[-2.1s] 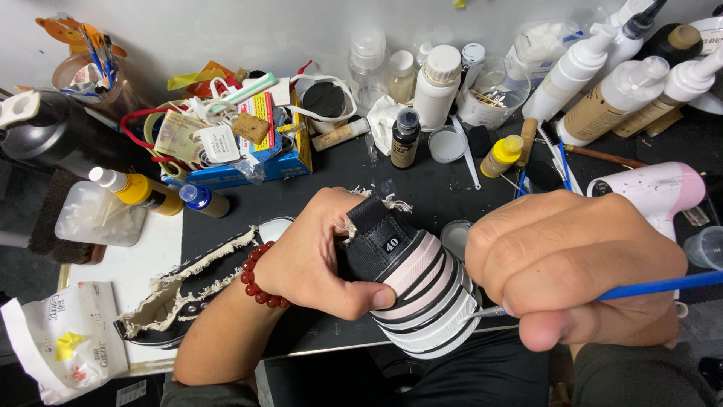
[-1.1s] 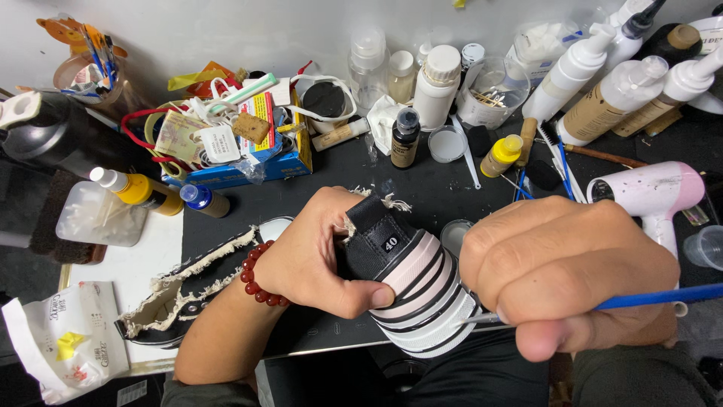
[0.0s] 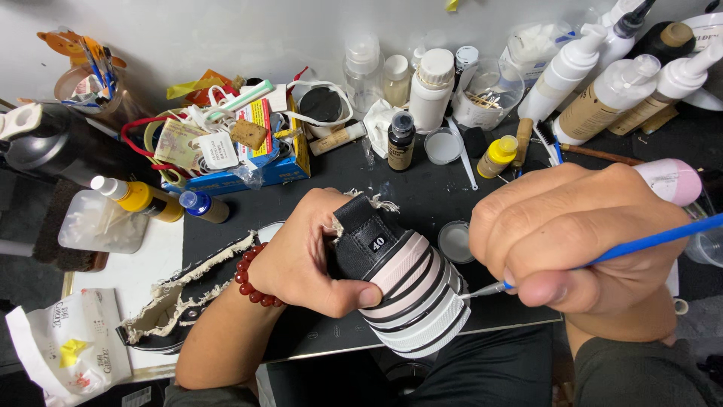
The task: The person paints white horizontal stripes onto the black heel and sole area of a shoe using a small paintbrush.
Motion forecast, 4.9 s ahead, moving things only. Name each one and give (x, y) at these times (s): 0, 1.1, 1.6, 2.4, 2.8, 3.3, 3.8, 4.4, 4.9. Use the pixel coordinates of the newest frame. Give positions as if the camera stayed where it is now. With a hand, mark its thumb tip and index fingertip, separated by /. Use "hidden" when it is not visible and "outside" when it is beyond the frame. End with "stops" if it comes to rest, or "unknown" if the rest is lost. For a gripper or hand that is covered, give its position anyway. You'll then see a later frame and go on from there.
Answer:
small blue-handled paintbrush: (604, 257) (571, 315) (557, 322) (550, 324) (552, 320) (557, 315) (547, 328) (549, 323) (547, 312)
left hand: (370, 296)/(380, 266) (372, 296)/(386, 261) (373, 295)/(383, 265) (372, 295)/(381, 261) (372, 292)/(382, 261) (375, 289)/(384, 253) stops
right hand: (535, 291)/(517, 280) (512, 363)/(482, 328) (500, 364)/(481, 328) (516, 374)/(485, 330) (511, 361)/(486, 322) (553, 358)/(506, 316) (525, 384)/(483, 326) (538, 376)/(489, 320) (527, 358)/(482, 310)

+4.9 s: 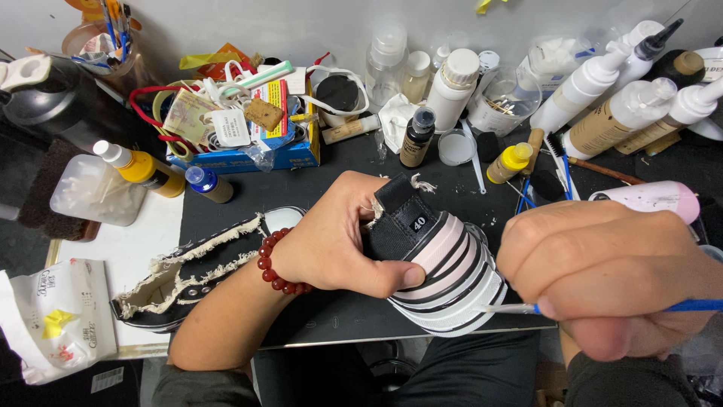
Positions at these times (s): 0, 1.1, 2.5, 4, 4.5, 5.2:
black sneaker with striped platform sole: (434, 258) (427, 227) (432, 217) (330, 352) (296, 336) (310, 319)
small blue-handled paintbrush: (621, 308) (634, 275) outside (532, 197) (487, 231) (486, 221)
left hand: (414, 279)/(422, 244) (420, 246)/(416, 213) (421, 231)/(418, 190) (309, 387)/(298, 310) (255, 391)/(255, 340) (283, 355)/(271, 322)
right hand: (605, 351)/(540, 305) (695, 297)/(631, 258) outside (497, 224)/(497, 220) (471, 251)/(470, 248) (467, 243)/(468, 241)

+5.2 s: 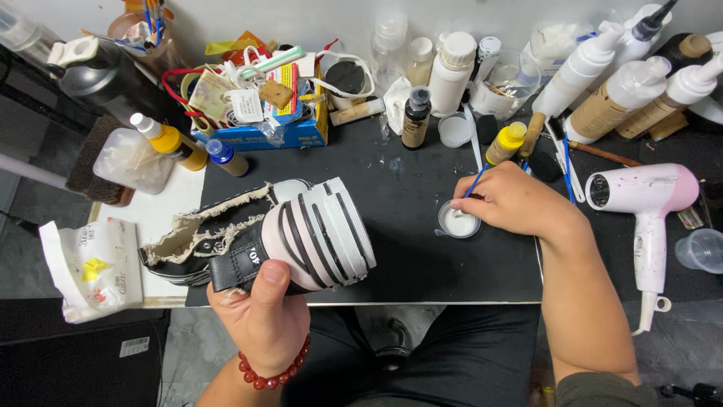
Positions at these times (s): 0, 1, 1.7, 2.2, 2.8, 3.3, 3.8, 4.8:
black sneaker with striped platform sole: (298, 243) (299, 244) (303, 239) (308, 241) (303, 246) (308, 241) (306, 243) (341, 316)
small blue-handled paintbrush: (473, 185) (475, 189) (475, 187) (478, 182) (470, 188) (471, 190) (474, 186) (595, 376)
left hand: (273, 268)/(265, 244) (276, 267)/(274, 237) (303, 267)/(287, 231) (313, 268)/(306, 238) (302, 282)/(281, 245) (307, 275)/(293, 244) (307, 271)/(296, 239) (365, 370)/(358, 346)
right hand: (455, 205)/(457, 206) (460, 206)/(459, 205) (458, 206)/(460, 203) (459, 202)/(464, 202) (454, 204)/(455, 203) (455, 208)/(454, 207) (458, 205)/(458, 202) (644, 402)/(604, 351)

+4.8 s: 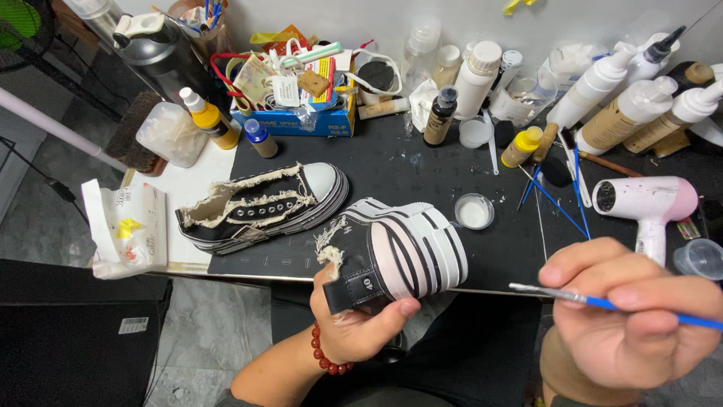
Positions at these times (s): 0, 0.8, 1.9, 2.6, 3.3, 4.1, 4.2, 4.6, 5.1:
black sneaker with striped platform sole: (390, 254) (400, 304) (396, 299) (398, 302) stops
small blue-handled paintbrush: (619, 306) (593, 406) (603, 398) (596, 406) outside outside stops
left hand: (409, 302)/(405, 280) (438, 371)/(432, 347) (424, 357)/(425, 333) (431, 363)/(422, 325) (431, 369)/(423, 331) (433, 372)/(428, 340) (434, 370)/(428, 335) (433, 372)/(430, 342) (433, 373)/(430, 343)
right hand: (664, 320)/(627, 288) outside/(566, 361) (578, 402)/(568, 352) (559, 394)/(550, 352) (525, 400)/(523, 363) (529, 400)/(530, 366) (527, 401)/(531, 361) (521, 397)/(523, 362) (515, 391)/(520, 358)

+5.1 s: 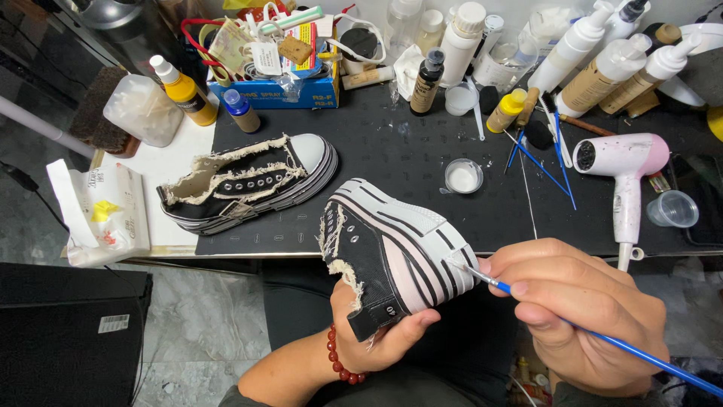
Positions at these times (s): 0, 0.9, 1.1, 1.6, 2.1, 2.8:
right hand: (514, 307)/(517, 278) (518, 306)/(521, 278) (529, 316)/(529, 286) (527, 316)/(524, 286) (530, 317)/(520, 279) (535, 315)/(524, 281)

